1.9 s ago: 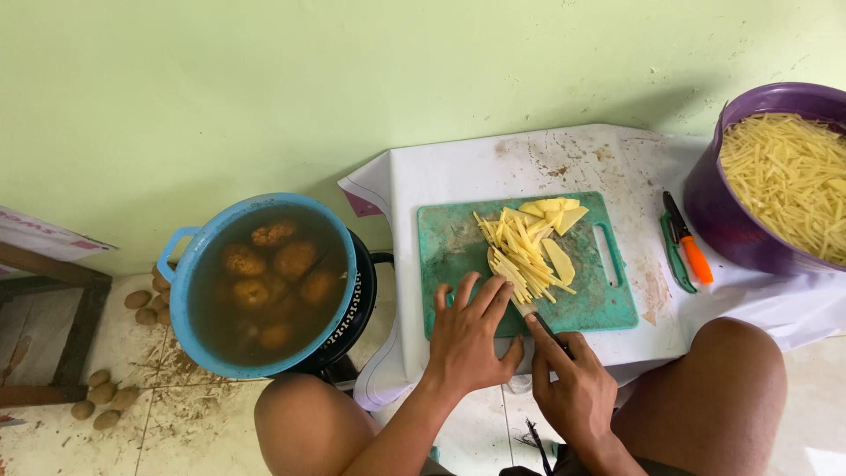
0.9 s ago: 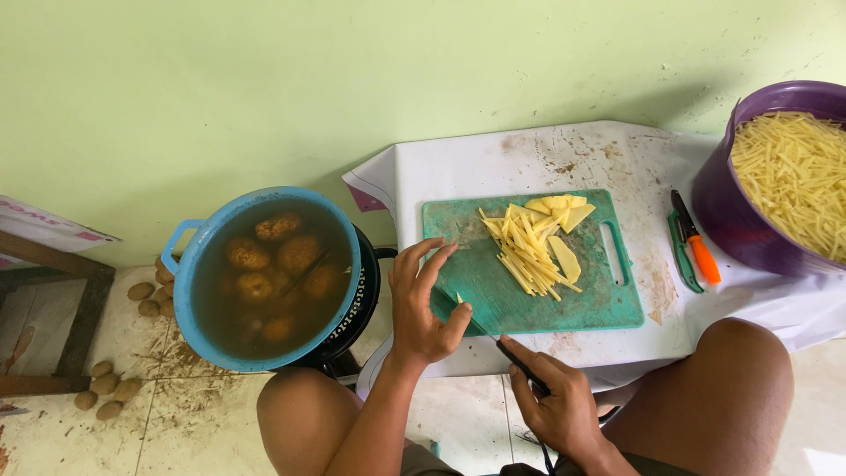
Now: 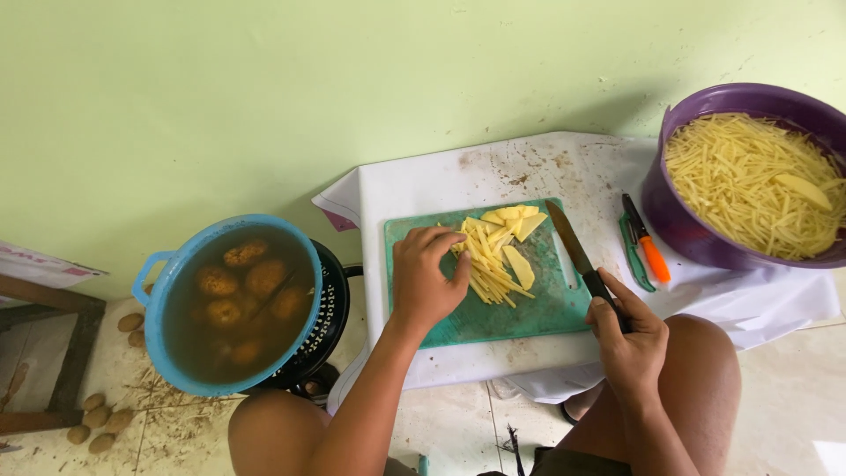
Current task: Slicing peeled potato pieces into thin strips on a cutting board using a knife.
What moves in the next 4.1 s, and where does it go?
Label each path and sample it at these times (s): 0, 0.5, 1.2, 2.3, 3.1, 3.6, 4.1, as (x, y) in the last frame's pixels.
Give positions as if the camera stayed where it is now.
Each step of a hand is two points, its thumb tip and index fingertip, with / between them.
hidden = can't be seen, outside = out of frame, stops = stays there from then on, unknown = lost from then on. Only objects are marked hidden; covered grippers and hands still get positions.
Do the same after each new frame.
black-handled kitchen knife: (584, 264) (585, 265) (538, 277) (462, 332) (455, 340) stops
narrow peeled potato slice: (512, 213) (512, 220) (429, 273) (428, 309) stops
left hand: (465, 252)/(466, 237) (508, 227)/(511, 218) (422, 280)/(428, 270) (420, 322)/(421, 315) (419, 318)/(428, 311) stops
right hand: (600, 305)/(601, 274) (605, 308)/(605, 273) (567, 317)/(559, 283) (488, 369)/(476, 331) (476, 381)/(466, 341) stops

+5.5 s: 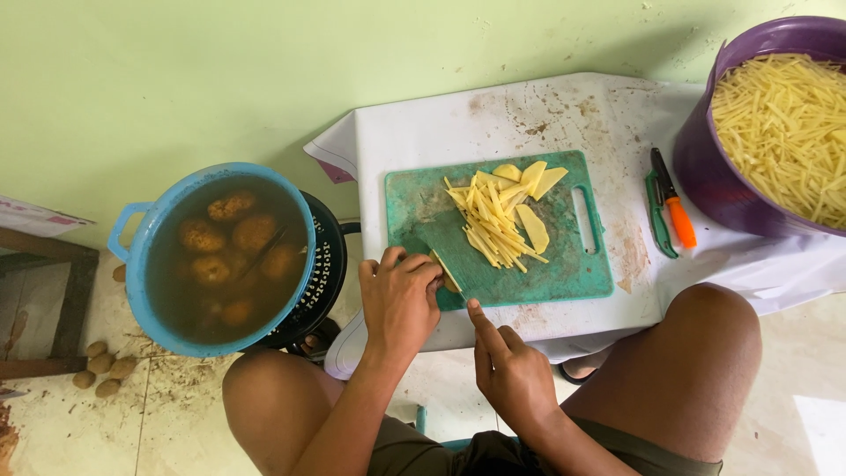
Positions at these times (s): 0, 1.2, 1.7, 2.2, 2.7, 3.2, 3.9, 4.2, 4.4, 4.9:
black-handled kitchen knife: (465, 299) (476, 309) (473, 313) (471, 314) (470, 313) (469, 312) (471, 310) (476, 311) (483, 308) (472, 313)
right hand: (485, 342)/(477, 300) (498, 352)/(492, 313) (494, 356)/(485, 316) (490, 357)/(481, 318) (491, 357)/(480, 318) (491, 358)/(482, 314) (491, 354)/(483, 312) (497, 356)/(491, 316) (503, 350)/(498, 313) (493, 355)/(483, 316)

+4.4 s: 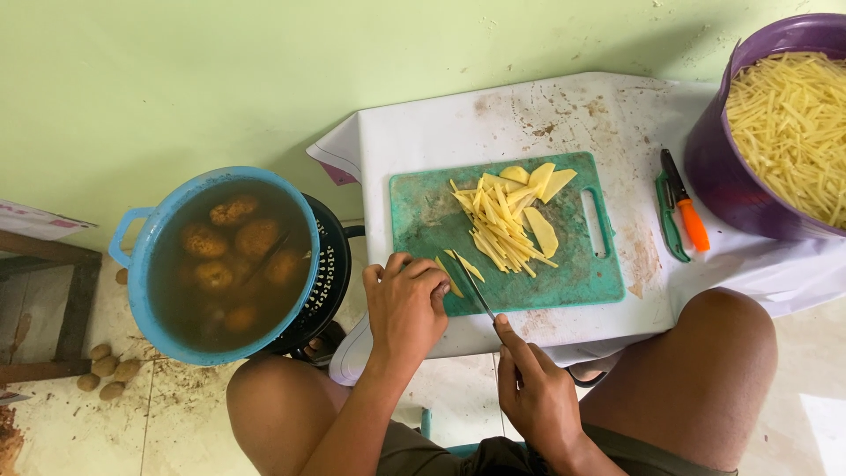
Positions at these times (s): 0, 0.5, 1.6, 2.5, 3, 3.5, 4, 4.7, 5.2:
right hand: (509, 356)/(504, 318) (499, 360)/(489, 320) (494, 357)/(484, 313) (501, 357)/(491, 318) (501, 362)/(493, 323) (500, 362)/(490, 324) (500, 361)/(488, 321) (504, 364)/(494, 324) (503, 363)/(495, 323)

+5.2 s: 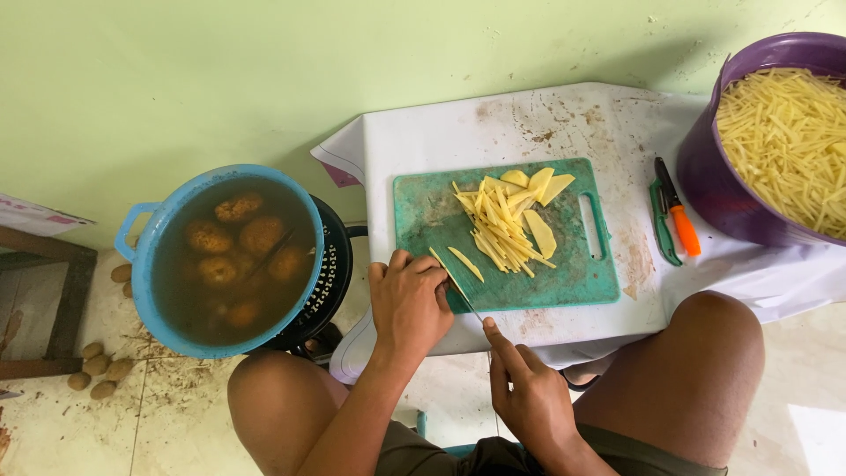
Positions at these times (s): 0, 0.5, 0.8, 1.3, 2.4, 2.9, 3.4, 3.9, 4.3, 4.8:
black-handled kitchen knife: (478, 317) (491, 314) (487, 311) (480, 314) (476, 313) (484, 321) (495, 336) (476, 309) (490, 295) (494, 294)
left hand: (434, 282)/(444, 280) (436, 284)/(444, 287) (438, 284)/(445, 285) (437, 286)/(441, 284) (437, 285)/(442, 281) (444, 284)/(442, 280) (443, 284)/(443, 282) (442, 284)/(442, 279) (444, 283)/(443, 283) (474, 296)/(460, 265)
right hand: (501, 360)/(494, 320) (511, 358)/(505, 320) (506, 354)/(501, 317) (500, 357)/(492, 318) (499, 356)/(490, 317) (507, 365)/(499, 327) (522, 388)/(511, 348) (497, 347)/(487, 311) (511, 332)/(497, 306) (517, 332)/(501, 308)

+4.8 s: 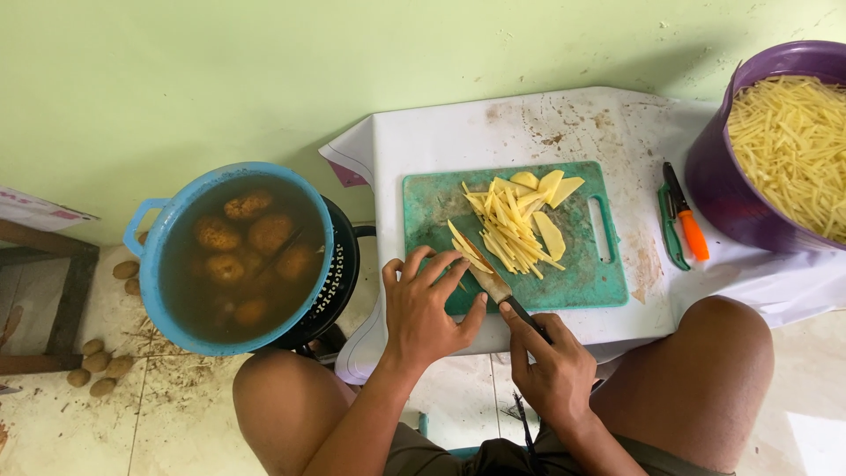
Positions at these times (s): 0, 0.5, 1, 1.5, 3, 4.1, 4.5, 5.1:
black-handled kitchen knife: (500, 294) (498, 296) (493, 312) (508, 303) (627, 258) (614, 256) (517, 293) (485, 308)
broad peeled potato slice: (550, 235) (550, 235) (550, 235) (550, 235) (569, 232) (529, 210) (450, 272) (457, 272)
left hand: (481, 295)/(467, 264) (499, 295)/(478, 254) (462, 275)/(457, 234) (437, 264)/(433, 230) (559, 236)/(548, 248) (539, 214)/(547, 205) (438, 272)/(434, 251) (443, 282)/(448, 272)
right hand: (523, 331)/(507, 307) (514, 333)/(504, 307) (508, 346)/(509, 314) (526, 334)/(520, 302) (637, 297)/(636, 268) (625, 296)/(623, 268) (534, 330)/(530, 299) (501, 347)/(497, 306)

